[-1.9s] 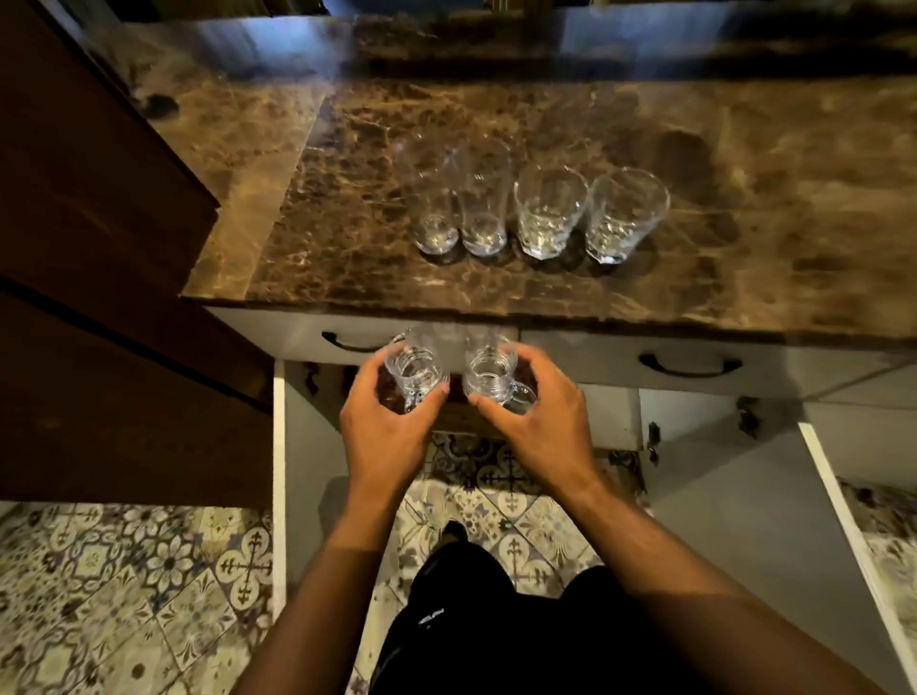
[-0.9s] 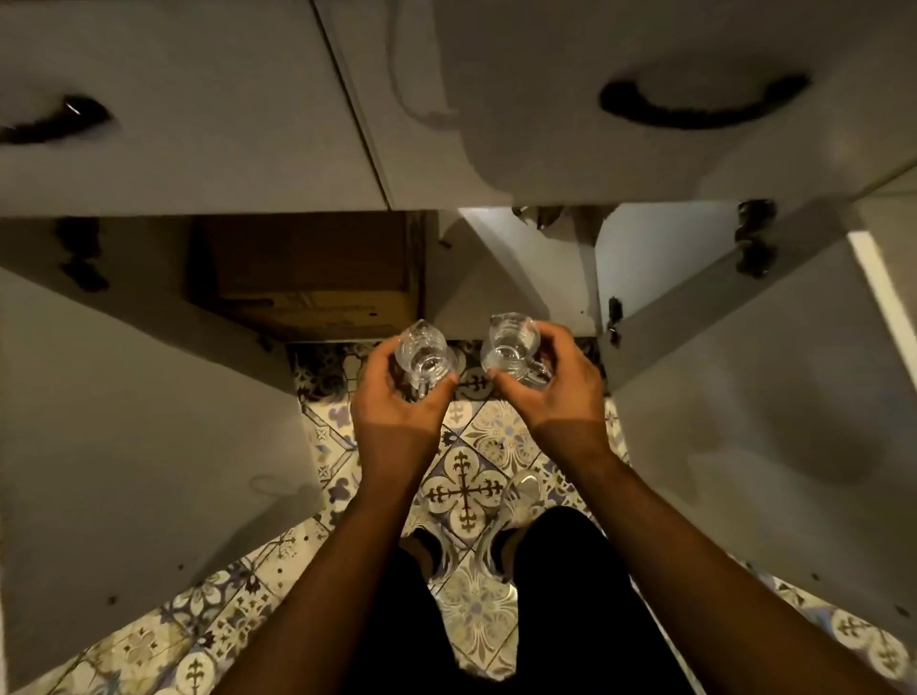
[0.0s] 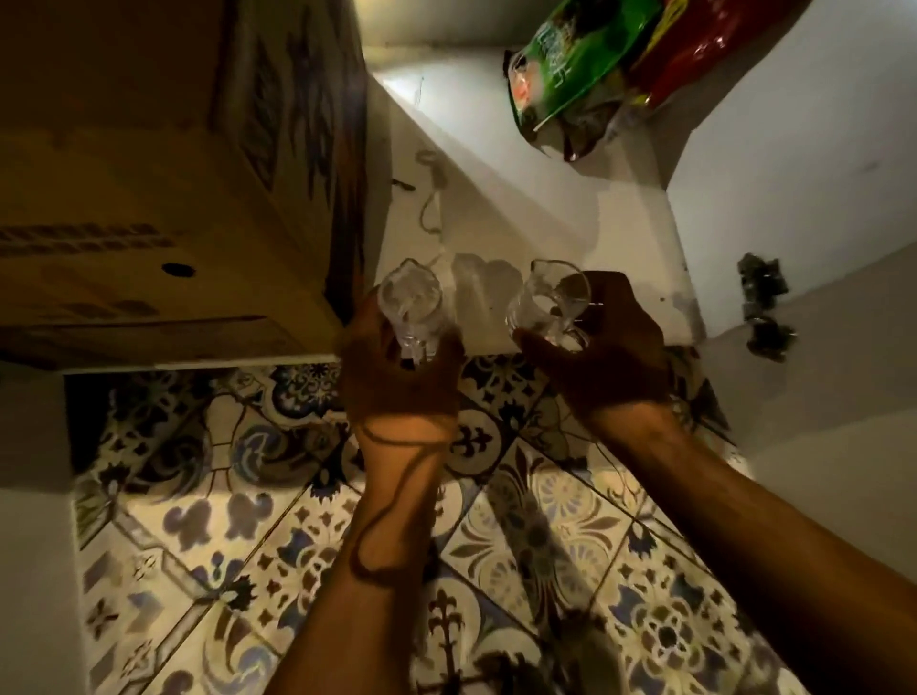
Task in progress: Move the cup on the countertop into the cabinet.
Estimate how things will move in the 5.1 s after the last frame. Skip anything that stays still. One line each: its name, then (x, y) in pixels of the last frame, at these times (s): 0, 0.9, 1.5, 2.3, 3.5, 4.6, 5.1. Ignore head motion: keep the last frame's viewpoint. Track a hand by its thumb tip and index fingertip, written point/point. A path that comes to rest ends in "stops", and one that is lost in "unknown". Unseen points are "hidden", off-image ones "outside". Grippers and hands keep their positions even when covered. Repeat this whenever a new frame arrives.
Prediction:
small glass jug with handle: (411, 304) (405, 255) (396, 247) (389, 244) (381, 241) stops
small glass jug with handle: (552, 301) (462, 244) (449, 237) (432, 242) stops
left hand: (457, 320)/(416, 274) (424, 264)/(388, 240) (416, 260)/(381, 243) (398, 268)/(392, 270) (400, 308)/(389, 297) (583, 578)/(540, 509) unknown
right hand: (513, 330)/(556, 285) (442, 258)/(468, 233) (431, 256)/(459, 218) (446, 256)/(450, 231) (445, 312)/(457, 269) (626, 594)/(654, 527) unknown

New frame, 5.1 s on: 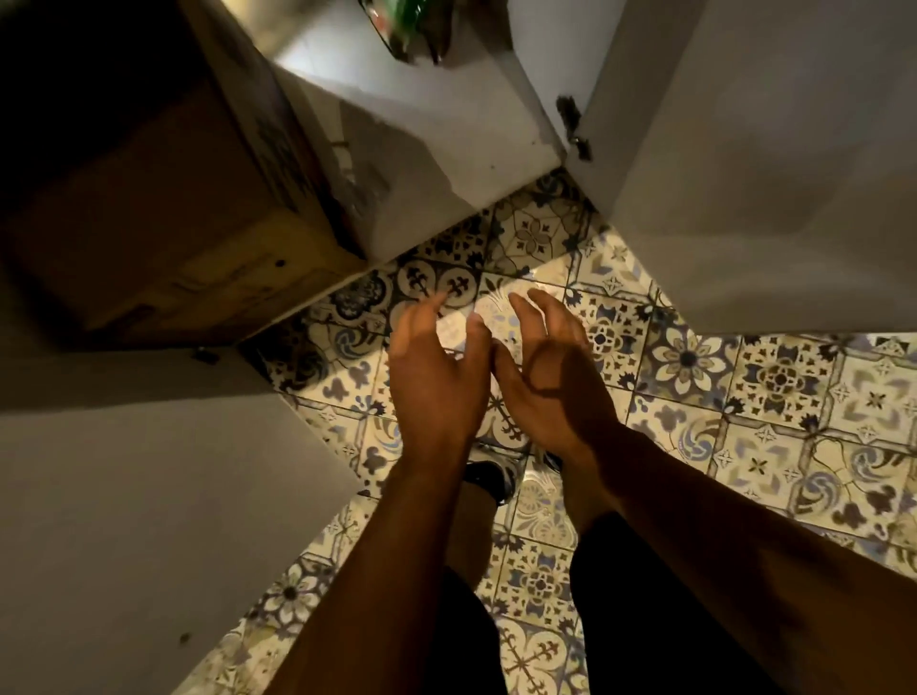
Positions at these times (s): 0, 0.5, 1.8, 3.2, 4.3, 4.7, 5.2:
tall clear glass: hidden hidden hidden hidden hidden outside (291, 314)
left hand: (470, 312)/(445, 291) (202, 423)/(110, 330) unknown
right hand: (498, 336)/(520, 296) (319, 296)/(392, 106) unknown

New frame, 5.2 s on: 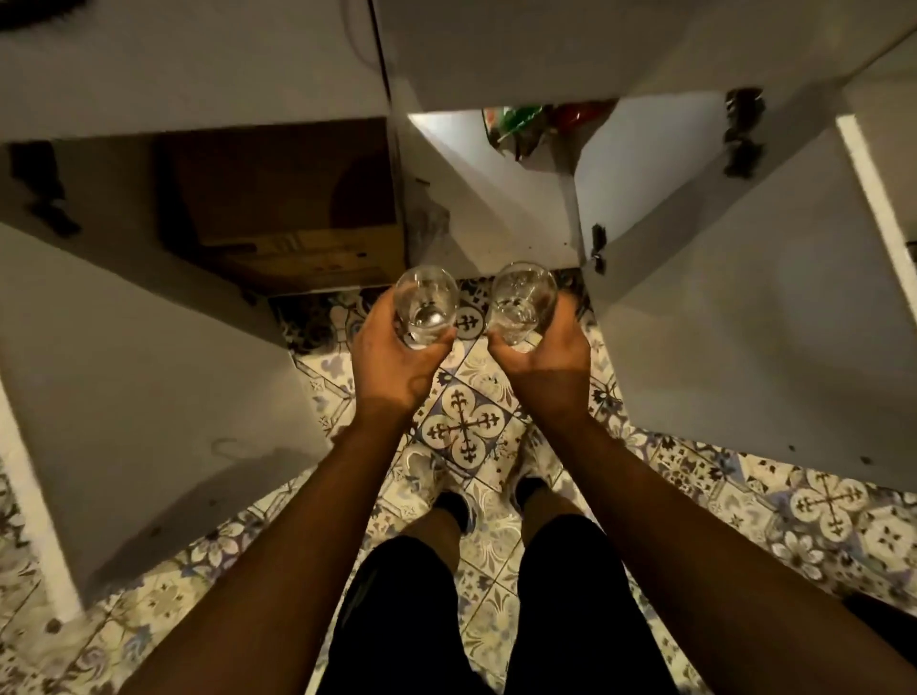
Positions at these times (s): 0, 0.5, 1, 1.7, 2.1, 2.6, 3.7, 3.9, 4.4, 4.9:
tall clear glass: (426, 305) (443, 294) (462, 254) (468, 223) (467, 218) (462, 213) stops
tall clear glass: (521, 302) (514, 280) (509, 245) (503, 216) (500, 214) (493, 210) (485, 213) stops
left hand: (456, 333)/(417, 288) (466, 308)/(438, 292) (478, 266)/(455, 252) (481, 234)/(461, 225) (479, 236)/(460, 228) (471, 235)/(457, 230) (468, 237)/(455, 233) (469, 255)/(460, 249) (473, 331)/(463, 325) (479, 367)/(468, 358)
right hand: (491, 330)/(535, 300) (493, 299)/(517, 277) (494, 264)/(511, 244) (490, 234)/(506, 212) (489, 232)/(504, 211) (485, 231)/(496, 215) (483, 238)/(500, 216) (490, 251)/(503, 233) (487, 327)/(496, 307) (501, 363)/(513, 344)

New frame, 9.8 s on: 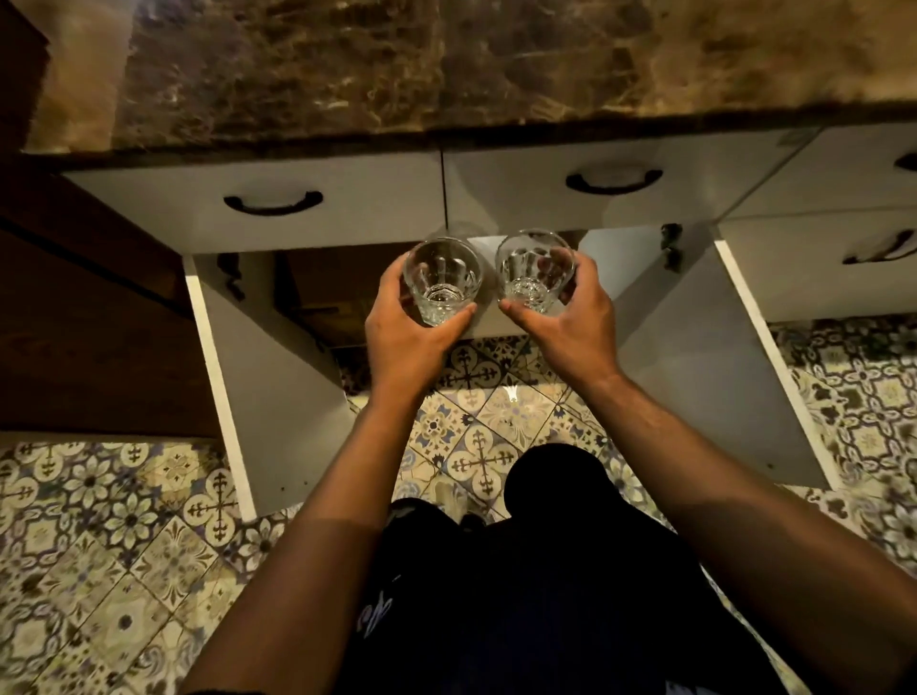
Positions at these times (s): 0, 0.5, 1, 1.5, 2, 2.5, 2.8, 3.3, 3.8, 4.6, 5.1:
short faceted glass tumbler: (441, 279) (495, 326) (496, 341) (505, 338) (518, 309) (524, 300) (525, 298) (525, 296) (524, 286) stops
short faceted glass tumbler: (534, 271) (559, 309) (549, 332) (551, 330) (552, 308) (552, 300) (552, 298) (554, 296) (552, 288) stops
left hand: (475, 305)/(418, 251) (521, 341)/(480, 312) (512, 351)/(483, 331) (520, 348)/(500, 333) (529, 320)/(509, 304) (534, 310)/(516, 296) (535, 308)/(515, 293) (528, 313)/(515, 305) (526, 300)/(516, 294) (531, 301)/(517, 295) (504, 330)/(496, 322)
right hand: (500, 300)/(552, 250) (540, 336)/(570, 291) (536, 351)/(555, 323) (539, 344)/(551, 332) (539, 319)/(558, 303) (538, 308)/(559, 294) (539, 307)/(560, 292) (542, 312)/(558, 297) (542, 302)/(556, 291) (543, 304)/(559, 290) (520, 331)/(529, 322)

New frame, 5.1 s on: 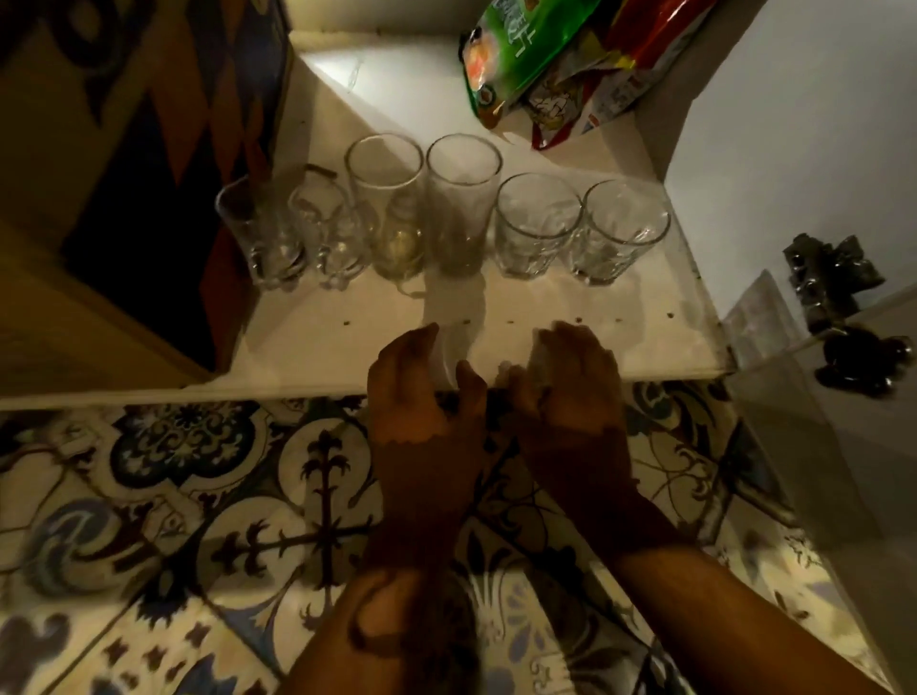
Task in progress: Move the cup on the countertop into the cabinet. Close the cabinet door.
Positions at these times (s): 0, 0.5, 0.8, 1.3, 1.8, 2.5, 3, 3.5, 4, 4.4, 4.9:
white cabinet door: (845, 473) (845, 473) (845, 473) (845, 473) (845, 473) (845, 473) (845, 473) outside outside outside outside
left hand: (456, 365)/(427, 333) (357, 608)/(331, 579) outside unknown
right hand: (516, 372)/(547, 343) (439, 587)/(468, 565) outside/(485, 657) unknown

